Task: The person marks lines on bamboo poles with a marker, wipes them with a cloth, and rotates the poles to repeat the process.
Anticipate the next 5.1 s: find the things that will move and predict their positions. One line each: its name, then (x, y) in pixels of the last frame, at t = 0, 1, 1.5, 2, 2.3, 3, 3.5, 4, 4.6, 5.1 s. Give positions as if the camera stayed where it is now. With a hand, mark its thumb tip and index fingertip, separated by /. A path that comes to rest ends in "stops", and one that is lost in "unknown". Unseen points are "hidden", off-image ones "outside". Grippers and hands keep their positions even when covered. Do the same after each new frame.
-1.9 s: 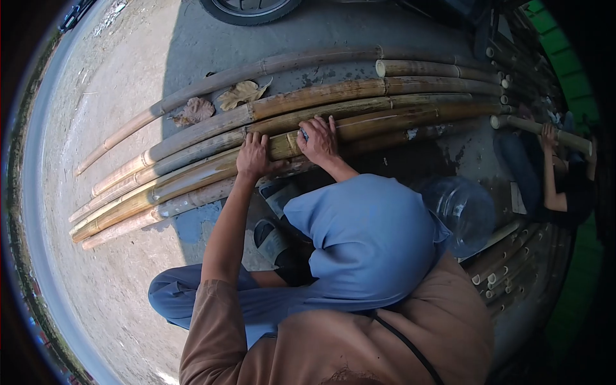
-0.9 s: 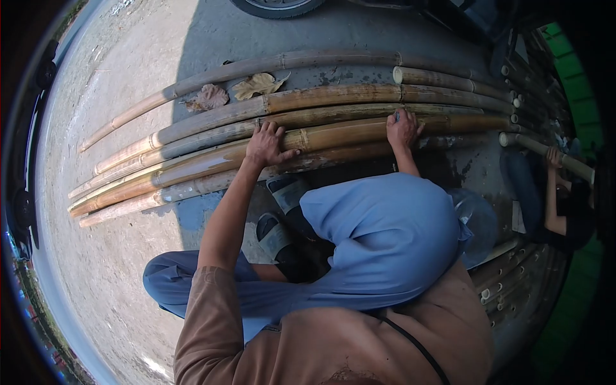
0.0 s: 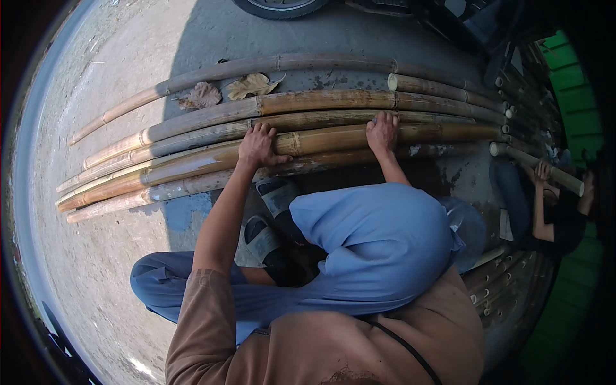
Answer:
left hand: (289, 160)/(272, 133) (287, 159)/(271, 132) (290, 159)/(272, 132) (290, 159)/(271, 132) (288, 160)/(270, 134) (286, 158)/(270, 132) (282, 162)/(276, 129) (284, 154)/(279, 133) (281, 150)/(272, 126) (279, 150)/(270, 126)
right hand: (372, 122)/(379, 118) (287, 144)/(286, 133) (382, 123)/(386, 117) (346, 125)/(346, 119) (372, 125)/(375, 119) (388, 124)/(389, 121) (330, 131)/(331, 121) (299, 138)/(300, 130) (349, 125)/(354, 120) (362, 120)/(367, 116)

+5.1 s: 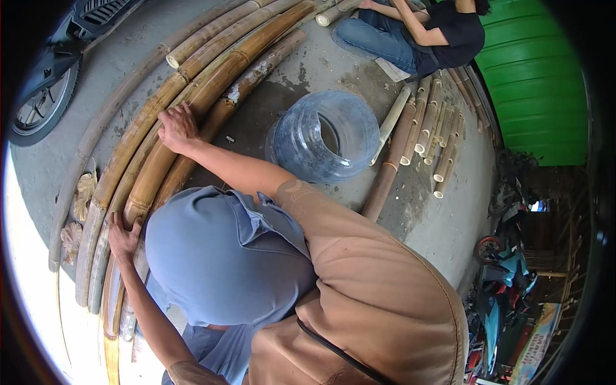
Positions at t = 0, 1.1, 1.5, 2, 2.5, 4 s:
right hand: (161, 128)/(163, 120) (140, 190)/(136, 180) (160, 130)/(162, 126) (134, 208)/(130, 200) (145, 162)/(145, 152) (138, 199)/(134, 187)

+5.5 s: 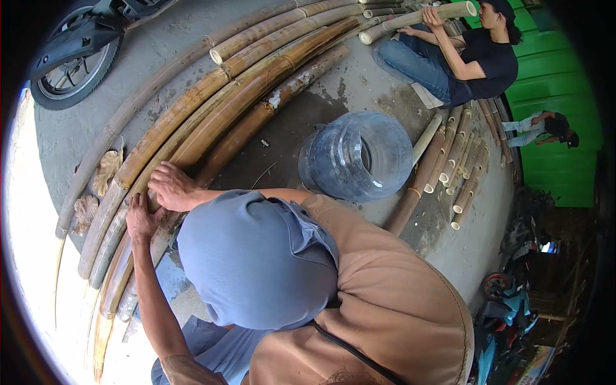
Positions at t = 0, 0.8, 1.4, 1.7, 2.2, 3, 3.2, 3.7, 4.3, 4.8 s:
right hand: (156, 194)/(153, 186) (156, 193)/(148, 186) (166, 172)/(158, 163) (186, 136)/(184, 128) (157, 194)/(151, 186) (161, 185)/(153, 178) (207, 122)/(204, 114) (160, 196)/(152, 188) (190, 138)/(185, 129) (227, 102)/(223, 94)

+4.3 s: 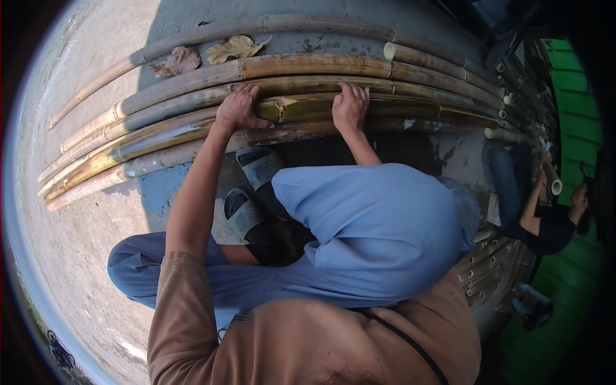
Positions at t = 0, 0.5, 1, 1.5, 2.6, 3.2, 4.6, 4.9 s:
left hand: (268, 124)/(258, 90) (260, 129)/(256, 96) (259, 96)/(251, 92) (271, 128)/(262, 95) (264, 134)/(257, 101) (261, 128)/(257, 94) (268, 130)/(261, 95) (269, 130)/(261, 98)
right hand: (340, 93)/(341, 82) (383, 95)/(385, 86) (293, 105)/(291, 92) (354, 98)/(357, 88) (324, 95)/(325, 84) (287, 106)/(287, 89) (278, 112)/(275, 96) (364, 94)/(367, 84)

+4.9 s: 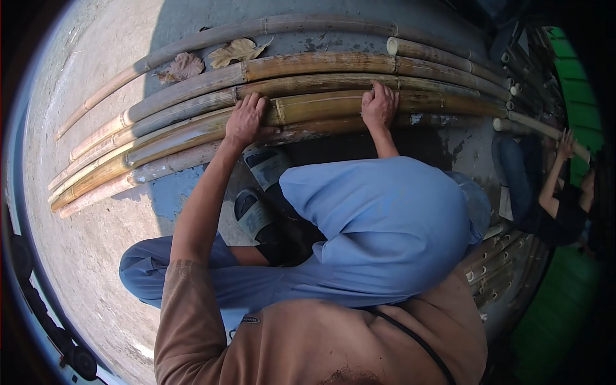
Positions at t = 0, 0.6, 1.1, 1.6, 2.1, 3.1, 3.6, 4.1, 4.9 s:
left hand: (275, 131)/(265, 100) (274, 123)/(264, 97) (276, 128)/(263, 94) (279, 128)/(266, 101) (277, 123)/(263, 95) (271, 130)/(262, 97) (271, 119)/(264, 92) (274, 117)/(264, 96) (264, 125)/(265, 95)
right hand: (368, 91)/(370, 80) (294, 105)/(291, 88) (311, 97)/(311, 81) (395, 91)/(400, 81) (301, 103)/(298, 88) (392, 91)/(395, 81) (319, 92)/(319, 78) (289, 102)/(287, 85) (291, 110)/(290, 94)

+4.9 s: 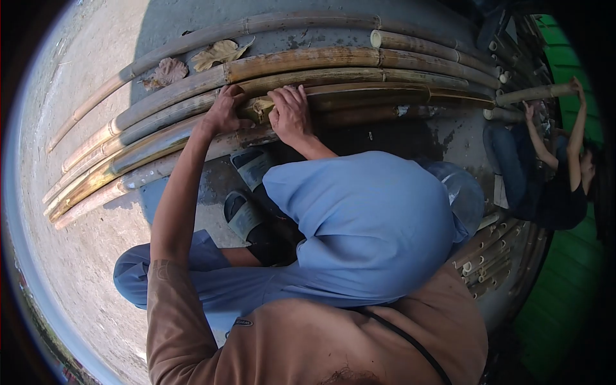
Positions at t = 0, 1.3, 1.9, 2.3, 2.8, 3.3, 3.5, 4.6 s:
small blue-grey cloth: hidden (372, 85) (382, 84) (371, 85) (356, 87) (378, 89) hidden hidden
left hand: (248, 125)/(247, 95) (252, 126)/(251, 98) (254, 127)/(247, 94) (256, 131)/(240, 98) (255, 125)/(240, 111) (254, 126)/(245, 92) (289, 128)/(285, 93) (247, 135)/(243, 99)
right hand: (273, 108)/(272, 92) (368, 82)/(371, 72) (378, 80)/(380, 71) (271, 107)/(268, 91) (352, 84)/(355, 75) (374, 86)/(377, 76) (345, 88)/(347, 76) (324, 90)/(324, 78)

